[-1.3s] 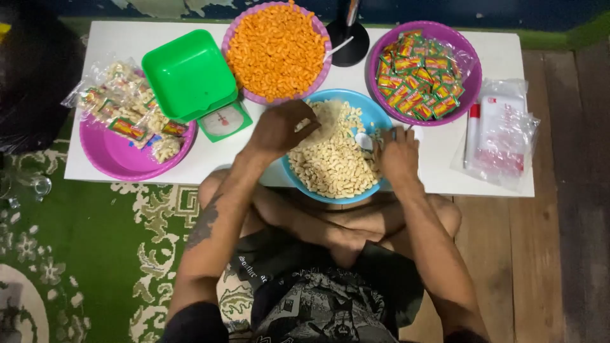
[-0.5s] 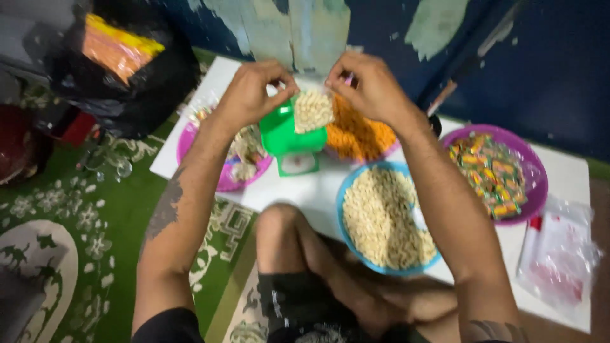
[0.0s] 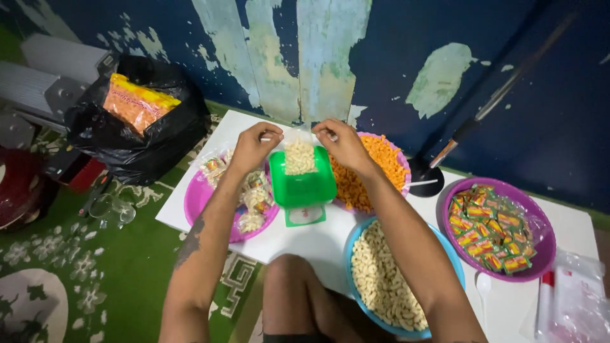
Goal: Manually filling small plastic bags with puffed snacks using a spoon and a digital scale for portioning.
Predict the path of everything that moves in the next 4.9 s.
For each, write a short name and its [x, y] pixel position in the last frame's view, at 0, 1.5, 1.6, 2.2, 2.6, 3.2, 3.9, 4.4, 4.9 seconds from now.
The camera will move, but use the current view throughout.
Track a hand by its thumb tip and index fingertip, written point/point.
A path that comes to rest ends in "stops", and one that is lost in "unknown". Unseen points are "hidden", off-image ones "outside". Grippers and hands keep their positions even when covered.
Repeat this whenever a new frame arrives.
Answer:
small clear bag of pale puffed snacks: [300, 154] [303, 160] [300, 152] [297, 146] [298, 148] [303, 149] [312, 149] [356, 165] [420, 240]
white plastic spoon: hidden hidden hidden hidden hidden [423, 264] [432, 264] [440, 252] [441, 258]
left hand: [280, 139]/[280, 132] [304, 142]/[307, 135] [288, 134]/[285, 119] [273, 127]/[270, 120] [284, 132]/[277, 121] [296, 136]/[298, 132] [303, 134]/[303, 132] [354, 152]/[348, 152] [414, 236]/[413, 237]
right hand: [318, 137]/[314, 132] [307, 147]/[308, 147] [311, 141]/[309, 141] [329, 132]/[327, 124] [321, 133]/[322, 127] [430, 272]/[435, 266] [432, 277]/[442, 271] [442, 259]/[442, 253] [435, 261]/[436, 262]

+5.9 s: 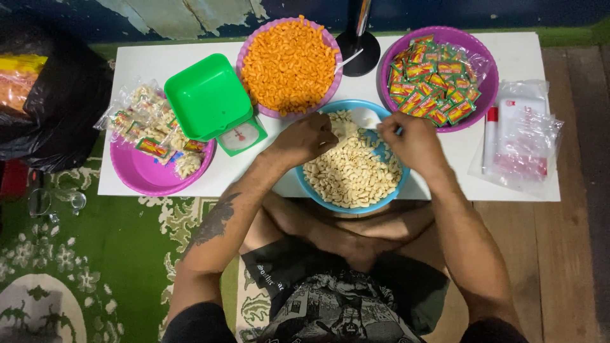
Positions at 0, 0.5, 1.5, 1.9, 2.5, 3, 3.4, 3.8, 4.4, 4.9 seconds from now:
small clear bag of pale puffed snacks: [343, 131] [338, 131] [335, 144] [326, 138] [167, 89] [168, 95] [170, 96] [172, 93] [207, 104] [351, 163]
white plastic spoon: [375, 123] [377, 141] hidden hidden hidden hidden hidden hidden hidden [377, 138]
left hand: [336, 144]/[327, 145] [327, 136]/[320, 136] [323, 134]/[325, 136] [314, 130]/[309, 111] [139, 71]/[136, 70] [135, 69]/[134, 70] [94, 83]/[113, 77] [164, 85]/[145, 67] [186, 89]/[183, 88] [339, 148]/[339, 147]
right hand: [386, 132]/[384, 131] [383, 147]/[386, 140] [353, 136]/[351, 125] [344, 121]/[341, 119] [174, 53]/[173, 54] [180, 55]/[174, 49] [202, 37]/[199, 43] [179, 67]/[181, 51] [232, 80]/[231, 79] [374, 154]/[371, 153]

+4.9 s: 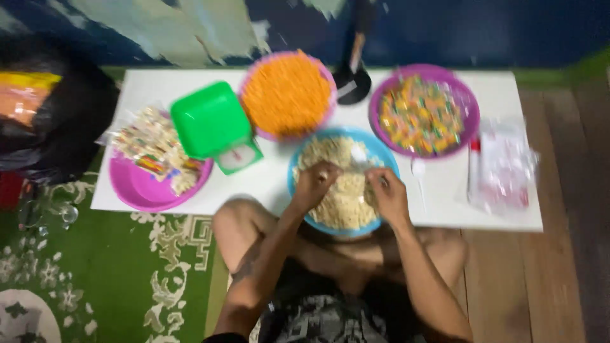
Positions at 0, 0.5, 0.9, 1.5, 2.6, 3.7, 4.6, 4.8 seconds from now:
small clear bag of pale puffed snacks: [350, 185] [360, 185] [362, 182] [368, 191] [353, 212] [398, 132] [374, 230] [352, 239]
green, yellow and red seasoning sachet: hidden hidden hidden hidden hidden hidden [383, 225] [364, 230]
left hand: [339, 170]/[338, 170] [352, 168]/[353, 170] [363, 180]/[368, 164] [360, 188]/[360, 184] [343, 206]/[344, 202] [396, 144]/[391, 133] [371, 210]/[374, 217] [340, 213]/[358, 228]
right hand: [370, 176]/[368, 175] [378, 180]/[372, 166] [374, 183]/[374, 181] [378, 192]/[379, 192] [363, 232]/[360, 218] [422, 117]/[411, 126] [397, 221]/[391, 224] [380, 238]/[375, 229]

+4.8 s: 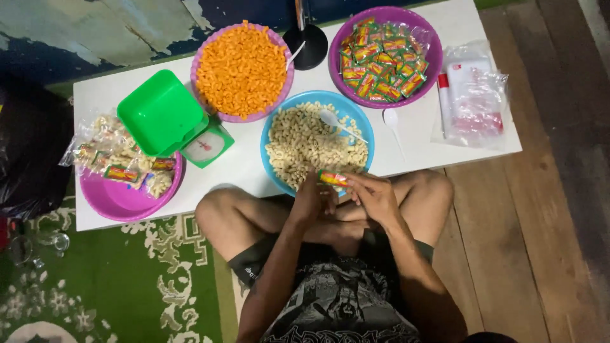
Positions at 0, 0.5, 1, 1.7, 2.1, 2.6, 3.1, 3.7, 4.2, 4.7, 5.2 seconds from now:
small clear bag of pale puffed snacks: [326, 191] [331, 193] [328, 176] [330, 169] [341, 149] [333, 146] [329, 146] stops
green, yellow and red seasoning sachet: [334, 179] [341, 183] [353, 167] [363, 163] [352, 157] [339, 128] [337, 130] stops
left hand: [309, 168]/[330, 180] [329, 181]/[336, 182] [320, 181]/[320, 166] [321, 168]/[318, 170] [329, 139]/[329, 137] [315, 137]/[317, 125] [310, 131]/[312, 121] [316, 140]/[317, 133] [313, 130]/[318, 130] [310, 129]/[316, 129] [309, 127]/[314, 126]
right hand: [350, 184]/[344, 176] [341, 195]/[343, 170] [367, 171]/[360, 174] [375, 167]/[370, 169] [359, 161]/[358, 161] [349, 128]/[348, 127] [348, 125]/[349, 128] [349, 121]/[346, 125] [349, 121]/[342, 122] [349, 130]/[344, 128] [347, 129]/[342, 127]

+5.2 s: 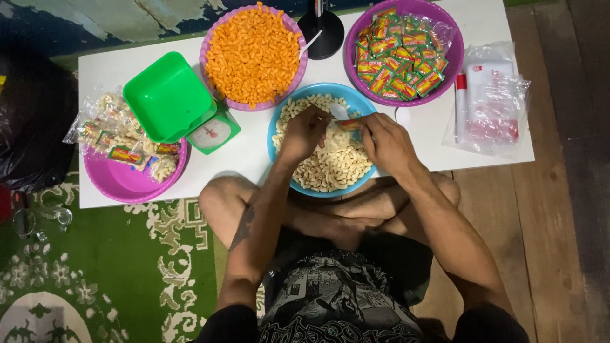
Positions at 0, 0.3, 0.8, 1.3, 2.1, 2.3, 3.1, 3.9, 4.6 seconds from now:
green, yellow and red seasoning sachet: [350, 125] [354, 121] [351, 123] [341, 139] [337, 141] [337, 143] [351, 134] stops
left hand: [323, 120]/[328, 119] [326, 127]/[331, 122] [322, 135]/[334, 120] [324, 132]/[338, 119] [330, 133]/[334, 132] [333, 131]/[337, 129] [322, 129]/[308, 131] [300, 128]/[319, 116] [309, 131]/[321, 120]
right hand: [363, 125]/[358, 123] [369, 121]/[364, 121] [367, 122]/[360, 123] [351, 135]/[349, 133] [348, 135]/[348, 135] [348, 137]/[350, 140] [364, 127]/[357, 132] [369, 123]/[365, 119] [372, 120]/[369, 118]

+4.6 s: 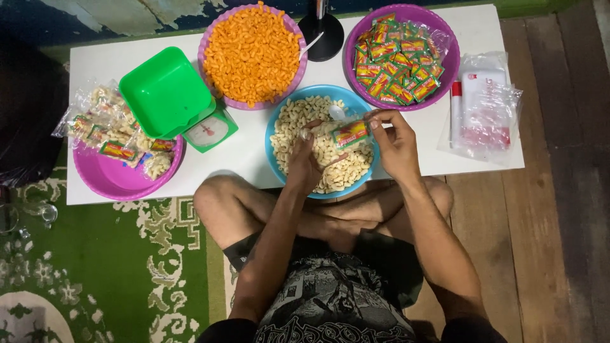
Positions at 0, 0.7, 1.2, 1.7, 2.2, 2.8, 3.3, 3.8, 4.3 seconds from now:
small clear bag of pale puffed snacks: [336, 141] [340, 145] [336, 145] [332, 151] [329, 155] [336, 155] [332, 155] [331, 145] [330, 149]
green, yellow and red seasoning sachet: [351, 134] [331, 146] [325, 150] [336, 157] hidden hidden hidden hidden hidden
left hand: [308, 132]/[319, 120] [307, 124]/[326, 115] [310, 135]/[316, 127] [309, 136]/[306, 119] [321, 147]/[343, 141] [329, 160]/[324, 157] [322, 168]/[317, 166] [330, 162]/[322, 158] [327, 161]/[318, 161]
right hand: [371, 122]/[368, 120] [371, 127]/[368, 124] [362, 131]/[360, 123] [348, 147]/[345, 149] [339, 157]/[341, 161] [344, 164]/[356, 162] [345, 166]/[349, 165] [344, 161]/[343, 156] [346, 159]/[341, 156]

